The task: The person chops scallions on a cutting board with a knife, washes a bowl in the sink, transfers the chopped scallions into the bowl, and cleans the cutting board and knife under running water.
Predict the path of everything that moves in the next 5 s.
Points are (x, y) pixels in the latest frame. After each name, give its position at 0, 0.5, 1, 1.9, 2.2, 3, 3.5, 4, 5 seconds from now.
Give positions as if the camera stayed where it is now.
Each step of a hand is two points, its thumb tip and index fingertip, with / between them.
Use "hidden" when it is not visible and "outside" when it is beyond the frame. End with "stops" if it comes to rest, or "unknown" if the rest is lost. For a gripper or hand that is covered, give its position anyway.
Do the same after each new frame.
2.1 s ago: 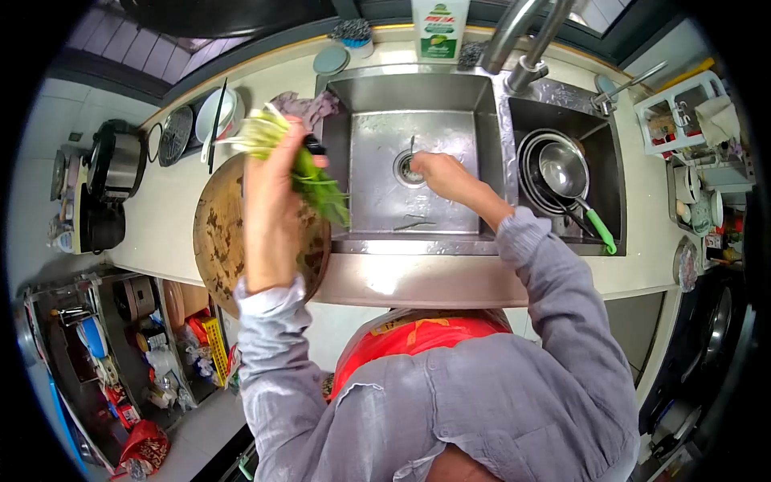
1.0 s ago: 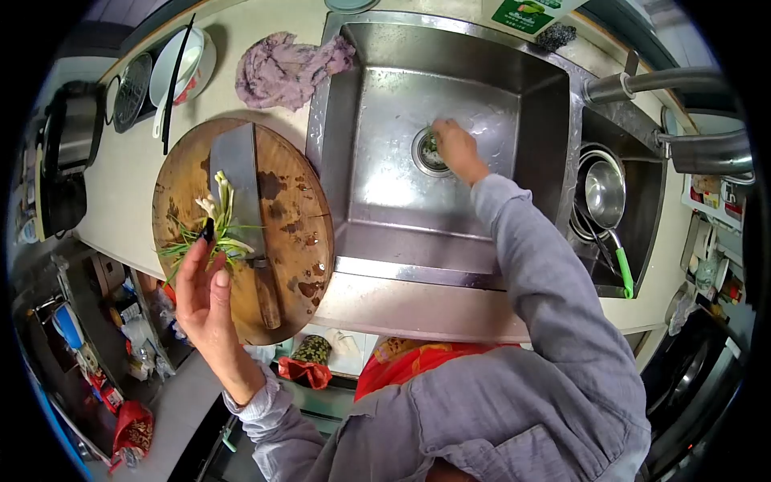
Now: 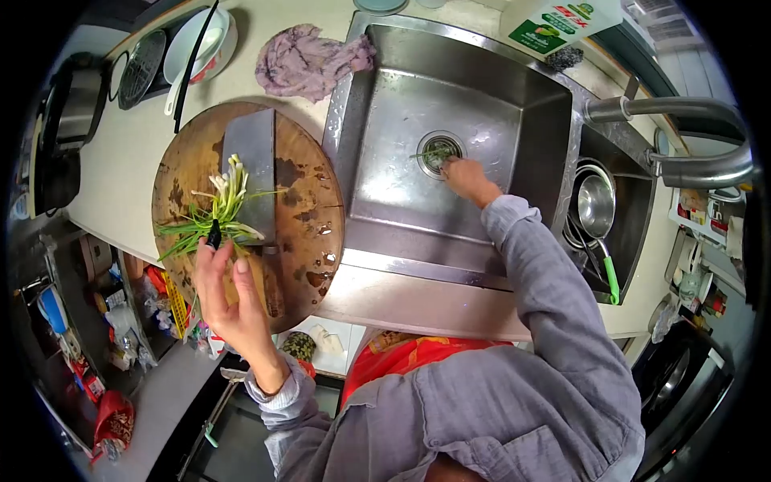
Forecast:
metal sink strainer basket: (440, 154) (441, 155) (432, 175) (282, 389) (273, 406) (289, 354) (293, 351) (285, 356) (290, 317)
red plastic trash bag: (290, 368) (290, 368) (290, 368) (290, 368) (290, 368) (292, 345) (290, 348) (301, 339) (294, 350)
left hand: (237, 260)/(226, 246) (231, 283)/(223, 272) (388, 242)/(358, 205) (277, 409)/(264, 412) (277, 418)/(269, 417) (301, 357)/(296, 356) (294, 366)/(289, 367) (312, 361)/(309, 363) (300, 309)/(302, 311)
right hand: (444, 171)/(449, 171) (448, 178)/(447, 171) (451, 204)/(454, 205) (294, 400)/(262, 400) (283, 409)/(260, 409) (292, 357)/(285, 356) (296, 352)/(290, 352) (288, 359)/(279, 359) (296, 321)/(285, 315)

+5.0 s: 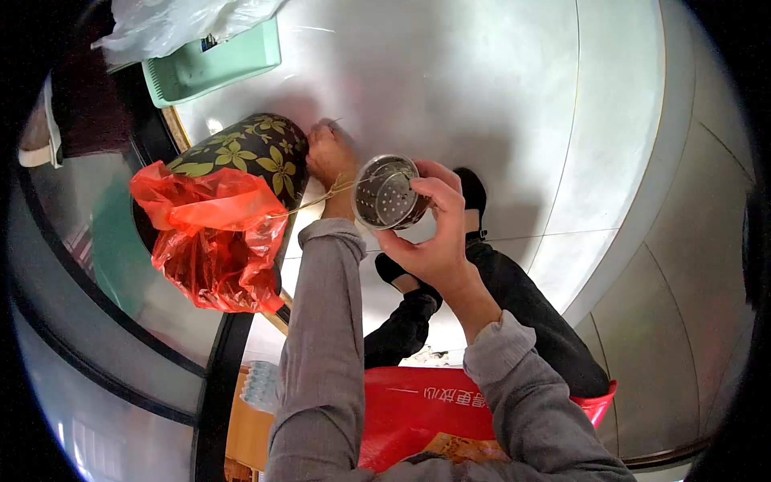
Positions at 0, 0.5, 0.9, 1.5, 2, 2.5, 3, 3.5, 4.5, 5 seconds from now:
metal sink strainer basket: (392, 193) (295, 326) (244, 397) (247, 409) (213, 407) (193, 427) (186, 424) (174, 390) (177, 395) outside
left hand: (336, 128)/(328, 135) (297, 314)/(293, 311) (246, 302)/(221, 246) (176, 302)/(181, 287) (228, 343)/(203, 342) (195, 350)/(175, 332) (180, 364)/(175, 365) (184, 286)/(173, 271) (196, 392)/(195, 382) outside
right hand: (378, 222)/(414, 178) (324, 317)/(322, 292) (297, 368)/(263, 356) (310, 376)/(283, 348) (262, 392)/(202, 357) (250, 410)/(197, 352) (221, 404)/(181, 340) (177, 353)/(165, 298) (222, 254)/(182, 242) outside

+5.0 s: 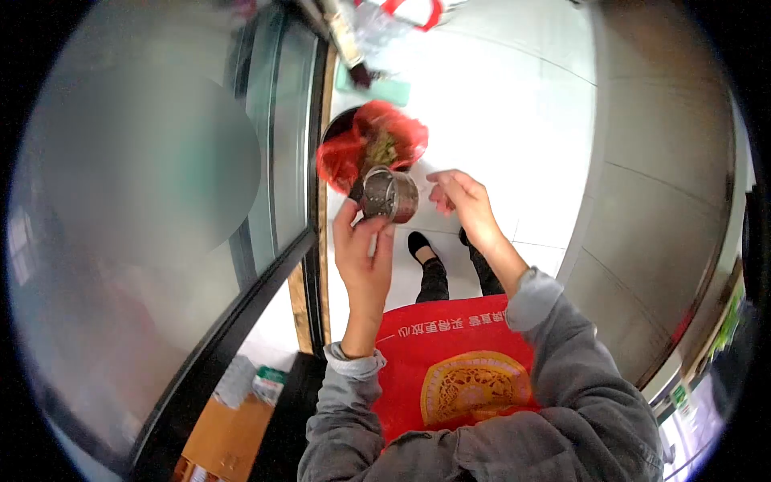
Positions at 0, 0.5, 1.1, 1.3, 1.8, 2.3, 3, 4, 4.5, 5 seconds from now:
metal sink strainer basket: (389, 195) (661, 352) hidden (658, 444) (642, 406) stops
metal faucet handle: hidden hidden outside outside outside outside outside outside outside (629, 471)
left hand: (385, 226)/(380, 215) (646, 408)/(664, 408) unknown
right hand: (444, 176)/(428, 181) (663, 375)/(680, 342) unknown

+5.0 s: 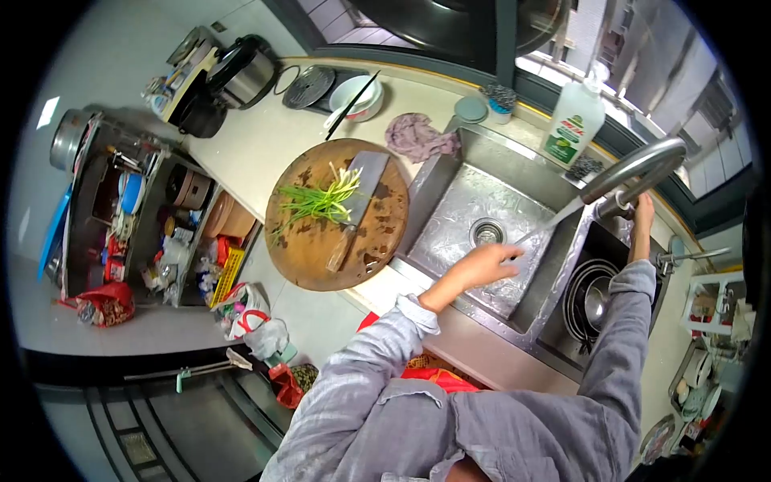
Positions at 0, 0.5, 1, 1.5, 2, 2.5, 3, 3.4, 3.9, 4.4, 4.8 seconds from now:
bunch of scallions: (322, 201) (322, 201) (325, 198) (311, 213) stops
cleaver with wooden handle: (361, 199) (361, 199) (366, 201) (372, 199) (366, 200) (367, 198) (347, 206) stops
left hand: (514, 272)/(522, 255) (370, 214)/(368, 205) (321, 204)/(325, 187) (302, 224)/(302, 192) (312, 229)/(319, 208) (321, 237)/(320, 208) (316, 228)/(317, 211) (316, 232)/(316, 215) (316, 219)/(314, 210) stops
right hand: (639, 188)/(635, 187) (576, 232)/(576, 226) (338, 242)/(359, 213) (342, 241)/(353, 218) (342, 234)/(352, 217) (344, 232)/(353, 219) (318, 230)/(329, 226) (334, 227)/(343, 226) (334, 225)/(339, 215) (333, 222)/(337, 209) (341, 227)/(343, 213)

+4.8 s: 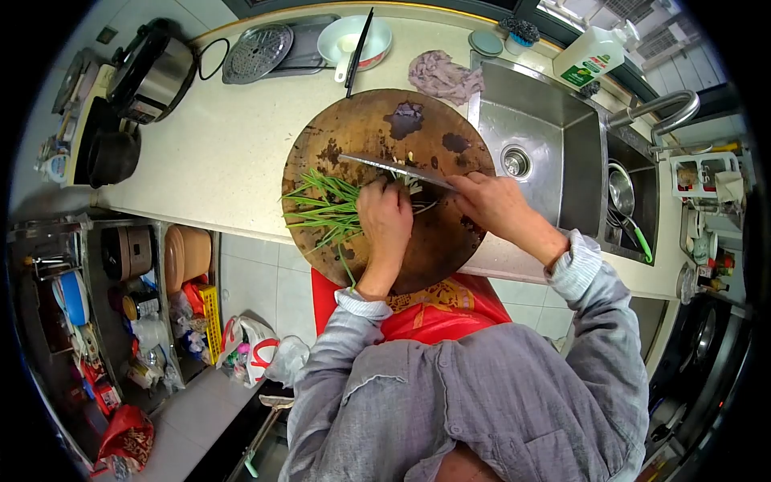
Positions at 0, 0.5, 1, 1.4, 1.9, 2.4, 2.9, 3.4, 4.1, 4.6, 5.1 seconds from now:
bunch of scallions: (354, 204) (353, 205) (354, 208) (352, 209) (352, 208) (353, 210) (352, 211) (352, 211) (359, 222) (357, 228) (361, 236)
cleaver with wooden handle: (407, 171) (405, 174) (405, 175) (395, 170) (405, 178) (413, 189) (415, 172) (400, 179) (419, 189) (429, 197) (431, 196)
left hand: (400, 194)/(396, 184) (400, 190)/(396, 182) (401, 192)/(397, 184) (401, 193)/(398, 186) (400, 193)/(397, 189) (401, 190)/(399, 189) (400, 193)/(396, 189) (401, 191)/(397, 190) (411, 237)/(406, 206) (406, 216)/(405, 202) (409, 220)/(405, 202)
right hand: (462, 198)/(456, 180) (458, 197)/(461, 185) (464, 201)/(462, 187) (450, 188)/(450, 177) (455, 201)/(457, 193) (467, 214)/(467, 202) (461, 204)/(467, 195) (450, 202)/(453, 197) (459, 224)/(468, 219) (470, 238)/(476, 234) (471, 235)/(477, 229)

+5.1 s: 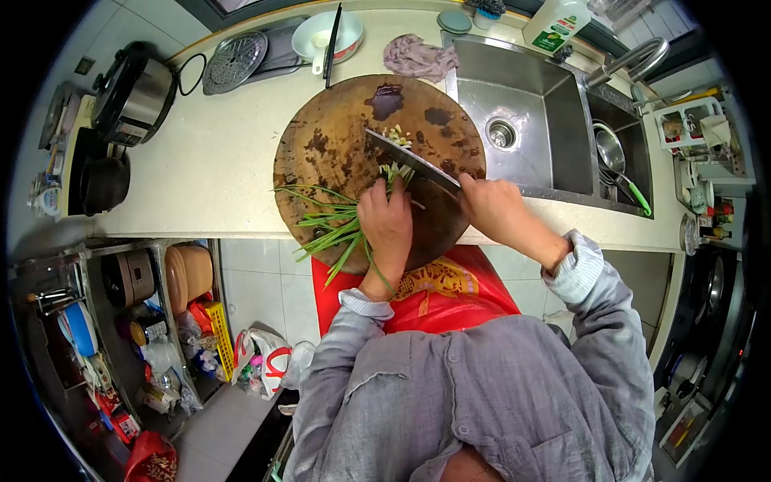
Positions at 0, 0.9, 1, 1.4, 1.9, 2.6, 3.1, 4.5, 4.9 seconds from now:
cleaver with wooden handle: (420, 166) (446, 153) (452, 151) (442, 153) (442, 153) (442, 153) (448, 142) (402, 155) (400, 172)
left hand: (403, 195)/(396, 177) (401, 211)/(402, 194) (399, 204)/(397, 188) (393, 189)/(387, 176) (393, 190)/(386, 175) (392, 192)/(383, 181) (399, 189)/(396, 179) (394, 185)/(391, 181) (394, 188)/(392, 184)
right hand: (466, 199)/(471, 192) (476, 185)/(475, 179) (478, 176)/(473, 167) (451, 180)/(455, 179) (411, 178)/(412, 177) (499, 152)/(503, 147) (482, 195)/(473, 163) (449, 192)/(451, 179) (449, 204)/(458, 191)

